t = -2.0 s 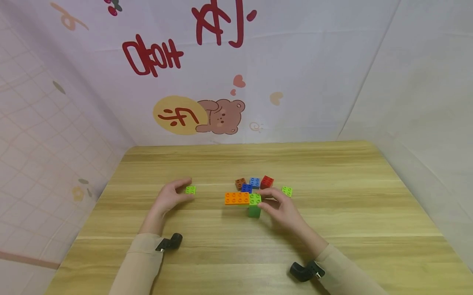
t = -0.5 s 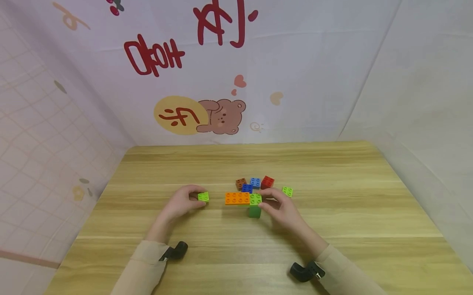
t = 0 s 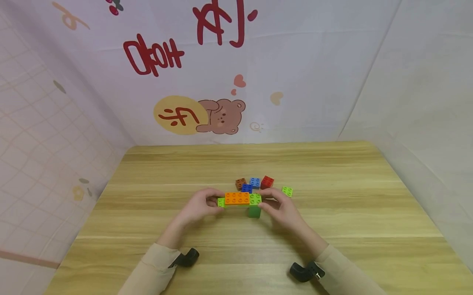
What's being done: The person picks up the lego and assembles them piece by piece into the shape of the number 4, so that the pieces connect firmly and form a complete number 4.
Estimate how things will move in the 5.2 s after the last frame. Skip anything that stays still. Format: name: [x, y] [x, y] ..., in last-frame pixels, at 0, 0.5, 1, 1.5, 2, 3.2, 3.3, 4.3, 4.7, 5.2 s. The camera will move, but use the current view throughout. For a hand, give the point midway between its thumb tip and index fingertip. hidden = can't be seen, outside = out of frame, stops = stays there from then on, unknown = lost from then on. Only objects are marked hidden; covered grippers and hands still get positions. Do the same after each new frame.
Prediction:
lime green square lego piece: [221, 202] [233, 206] [236, 206] hidden hidden hidden hidden hidden hidden hidden
left hand: [224, 205] [231, 204] [233, 202] stops
right hand: [258, 200] [258, 200] [258, 200] [258, 200] [259, 199] [258, 199] [259, 199] [271, 197] [285, 193] [290, 190]

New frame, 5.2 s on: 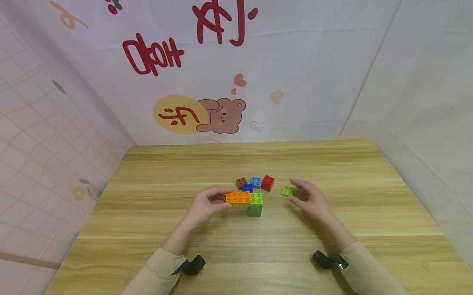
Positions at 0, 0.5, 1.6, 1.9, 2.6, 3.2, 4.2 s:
lime green square lego piece: [287, 191] [287, 191] [288, 192] [287, 194] [273, 194] [260, 196] [257, 197]
right hand: [291, 190] [290, 191] [290, 193] [289, 195] [276, 196] [262, 197] [257, 199]

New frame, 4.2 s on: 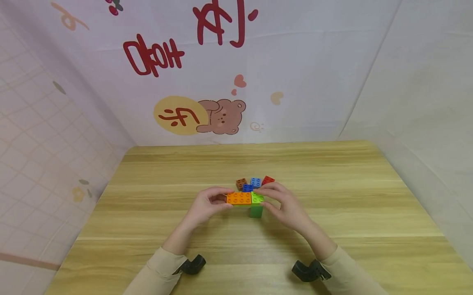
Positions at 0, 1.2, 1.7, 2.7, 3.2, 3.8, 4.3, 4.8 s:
right hand: [257, 200] [257, 200] [257, 200] [257, 199] [260, 199] [273, 188] [275, 182] [273, 181]

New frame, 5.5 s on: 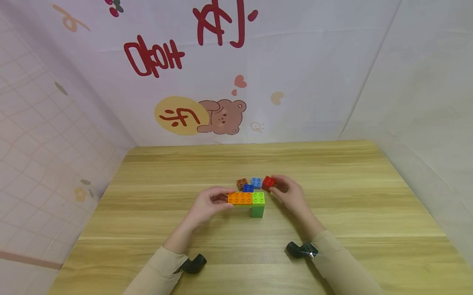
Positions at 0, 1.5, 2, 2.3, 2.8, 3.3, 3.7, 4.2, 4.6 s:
orange and green lego assembly: [250, 202] [259, 200] stops
lime green square lego piece: [259, 197] [267, 198] [270, 201] hidden hidden hidden hidden hidden hidden
red lego brick: [268, 184] [274, 187] [272, 189] [272, 190] [271, 191] [271, 191] [272, 191] [271, 193] [273, 195]
left hand: [234, 200] [244, 199] stops
right hand: [272, 183] [277, 186] [276, 189] [276, 189] [275, 190] stops

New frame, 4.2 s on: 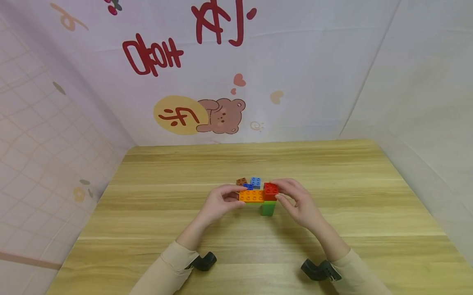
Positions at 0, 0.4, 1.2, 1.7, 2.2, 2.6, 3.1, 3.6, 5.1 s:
dark blue lego brick: [248, 187] [248, 187] [248, 187] [248, 187] [248, 187] [248, 188] [242, 190] [234, 192] [250, 191]

